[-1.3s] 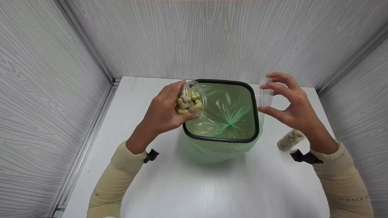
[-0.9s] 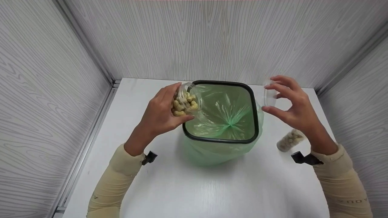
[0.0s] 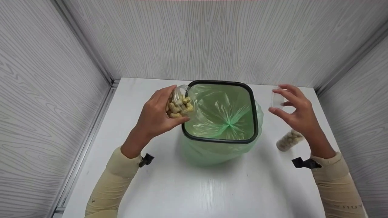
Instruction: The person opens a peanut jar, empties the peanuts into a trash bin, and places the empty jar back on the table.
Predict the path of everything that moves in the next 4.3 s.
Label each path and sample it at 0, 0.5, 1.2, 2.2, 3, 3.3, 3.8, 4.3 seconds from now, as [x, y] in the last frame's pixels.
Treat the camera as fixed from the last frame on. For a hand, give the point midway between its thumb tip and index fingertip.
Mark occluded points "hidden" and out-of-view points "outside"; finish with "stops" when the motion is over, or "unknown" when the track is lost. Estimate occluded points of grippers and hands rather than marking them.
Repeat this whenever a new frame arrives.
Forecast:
translucent round jar lid: [277, 100] [281, 104] [277, 112] [270, 120] [267, 127] [267, 129] [266, 132] [266, 133]
right hand: [269, 98] [272, 102] [269, 109] [261, 115] [257, 121] [258, 125] [259, 128] [258, 129]

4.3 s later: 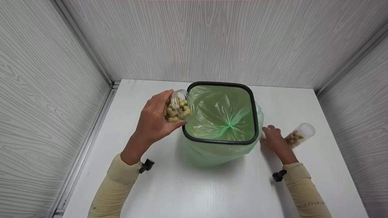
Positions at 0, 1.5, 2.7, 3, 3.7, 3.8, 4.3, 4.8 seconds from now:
right hand: [258, 130] [263, 121] [269, 113] [270, 112] [262, 112] [260, 112] [256, 111] [257, 113]

